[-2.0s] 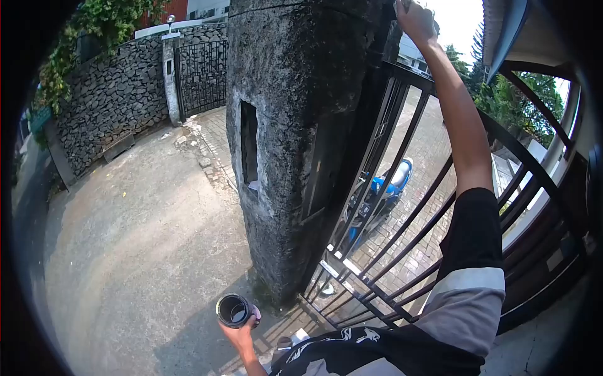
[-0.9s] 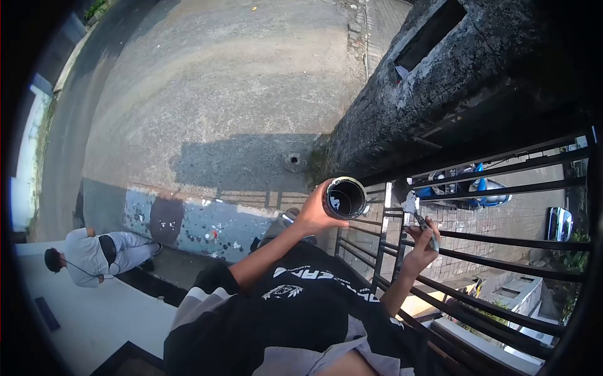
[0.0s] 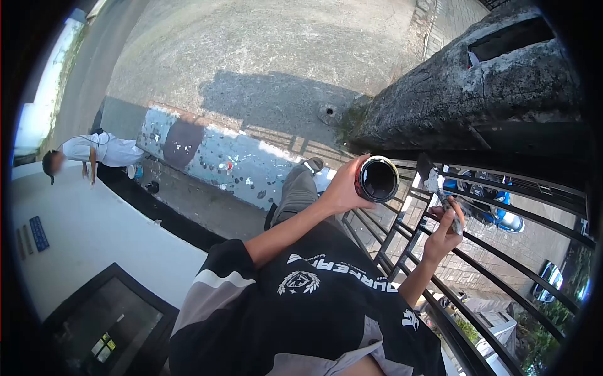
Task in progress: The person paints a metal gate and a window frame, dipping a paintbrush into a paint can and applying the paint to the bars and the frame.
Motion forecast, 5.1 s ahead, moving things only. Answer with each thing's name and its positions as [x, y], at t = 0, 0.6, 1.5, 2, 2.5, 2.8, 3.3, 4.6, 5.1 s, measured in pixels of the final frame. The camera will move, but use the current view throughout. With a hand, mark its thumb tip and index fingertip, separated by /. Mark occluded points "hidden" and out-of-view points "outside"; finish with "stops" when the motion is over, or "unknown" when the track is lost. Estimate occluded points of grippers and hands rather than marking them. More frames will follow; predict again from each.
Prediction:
purple can of black paint: [376, 179] [365, 184] [344, 109] [351, 90] [359, 107] [357, 117] [368, 137] hidden hidden
paint-stained paintbrush: [439, 190] [450, 227] [458, 204] hidden hidden hidden hidden hidden hidden
left hand: [375, 205]/[369, 156] [361, 210]/[365, 167] [336, 131]/[346, 98] [348, 108]/[354, 75] [357, 125]/[363, 89] [358, 134]/[358, 100] [368, 154]/[371, 120] unknown
right hand: [449, 210]/[450, 198] [441, 238]/[448, 232] [447, 211]/[456, 212] unknown

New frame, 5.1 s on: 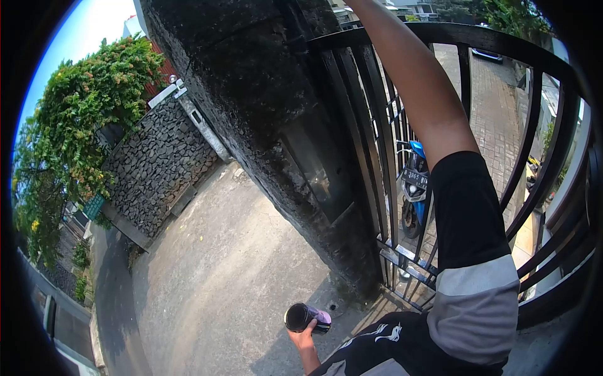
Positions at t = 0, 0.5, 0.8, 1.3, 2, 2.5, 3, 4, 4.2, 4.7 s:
purple can of black paint: hidden [304, 321] [298, 330] [278, 331] [277, 317] [287, 324] [279, 345] [269, 360] [270, 365] [273, 358]
paint-stained paintbrush: hidden hidden hidden hidden [311, 165] [411, 294] [368, 324] [401, 339] [404, 333] [397, 339]

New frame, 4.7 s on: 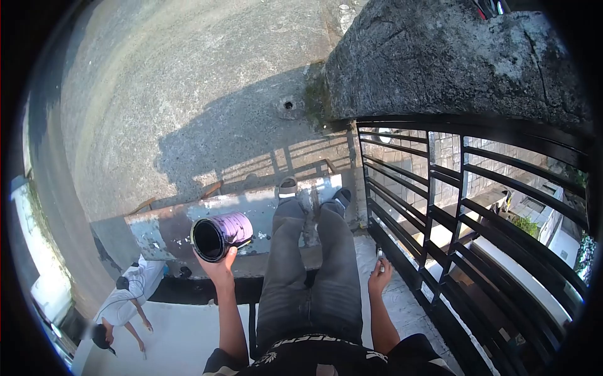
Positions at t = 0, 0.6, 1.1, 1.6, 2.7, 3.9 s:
purple can of black paint: [220, 236] [218, 231] [214, 229] [220, 216] [410, 260] [489, 239]
left hand: [234, 250]/[201, 233] [233, 244]/[199, 228] [227, 240]/[195, 226] [234, 229]/[202, 213] [417, 284]/[401, 221] [482, 259]/[495, 216]

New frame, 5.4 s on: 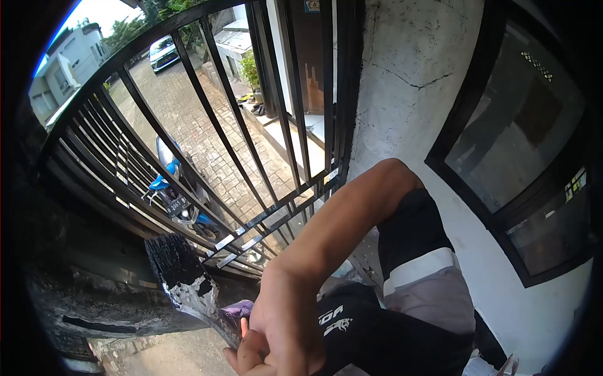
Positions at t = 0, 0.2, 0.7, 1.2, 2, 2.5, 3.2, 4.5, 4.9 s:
purple can of black paint: hidden hidden hidden hidden hidden [311, 208] [315, 228] [305, 229] [308, 223]
paint-stained paintbrush: [196, 293] [195, 328] outside [263, 364] [379, 116] [370, 169] [323, 207] [318, 226] [324, 220]
right hand: [243, 349]/[256, 352] outside outside outside [413, 163]/[410, 162] [389, 155]/[382, 160] [317, 210]/[321, 206] [316, 223]/[323, 222] [328, 215]/[334, 214]

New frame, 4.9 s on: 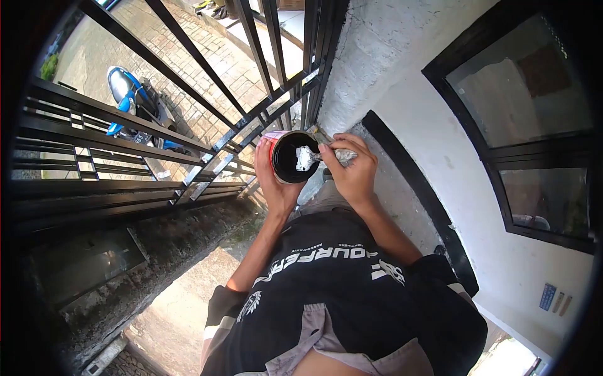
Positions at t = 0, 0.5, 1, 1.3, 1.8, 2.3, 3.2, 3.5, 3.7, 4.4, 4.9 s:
purple can of black paint: [291, 156] [303, 137] [303, 134] [295, 144] [275, 159] [298, 131] [319, 118] [317, 124] [320, 129] [307, 120] [299, 108]
paint-stained paintbrush: [316, 157] [340, 132] [351, 129] [339, 133] [307, 152] [323, 119] [353, 108] [346, 117] [344, 120] [348, 98] [343, 68]
left hand: [308, 170]/[266, 142] [320, 155]/[277, 125] [327, 152]/[281, 124] [319, 160]/[283, 136] [296, 173]/[262, 148] [319, 146]/[281, 123] [336, 133]/[289, 105] [333, 139]/[289, 110] [336, 144]/[293, 114] [332, 137]/[284, 111] [329, 123]/[279, 98]
right hand: [320, 150]/[329, 148] [369, 114]/[361, 123] [380, 112]/[372, 121] [374, 117]/[364, 122] [315, 152]/[316, 146] [343, 100]/[335, 105] [366, 96]/[364, 99] [353, 102]/[352, 106] [349, 102]/[348, 108] [378, 75]/[367, 88] [382, 57]/[368, 65]

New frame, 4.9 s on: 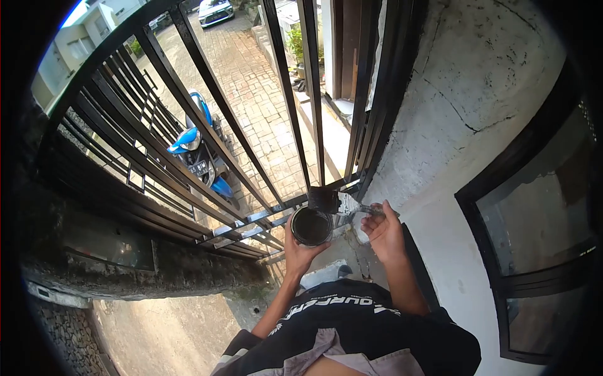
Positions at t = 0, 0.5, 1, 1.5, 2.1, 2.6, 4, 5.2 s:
purple can of black paint: [311, 227] [297, 235] [290, 234] [296, 234] [304, 236] hidden hidden [297, 250]
paint-stained paintbrush: [351, 205] [454, 89] outside hidden outside hidden hidden outside
left hand: [330, 245]/[299, 213] [316, 249]/[286, 226] [310, 244]/[278, 226] [319, 245]/[283, 223] [324, 244]/[297, 225] unknown
right hand: [387, 201]/[374, 206] [483, 133]/[475, 114] outside unknown

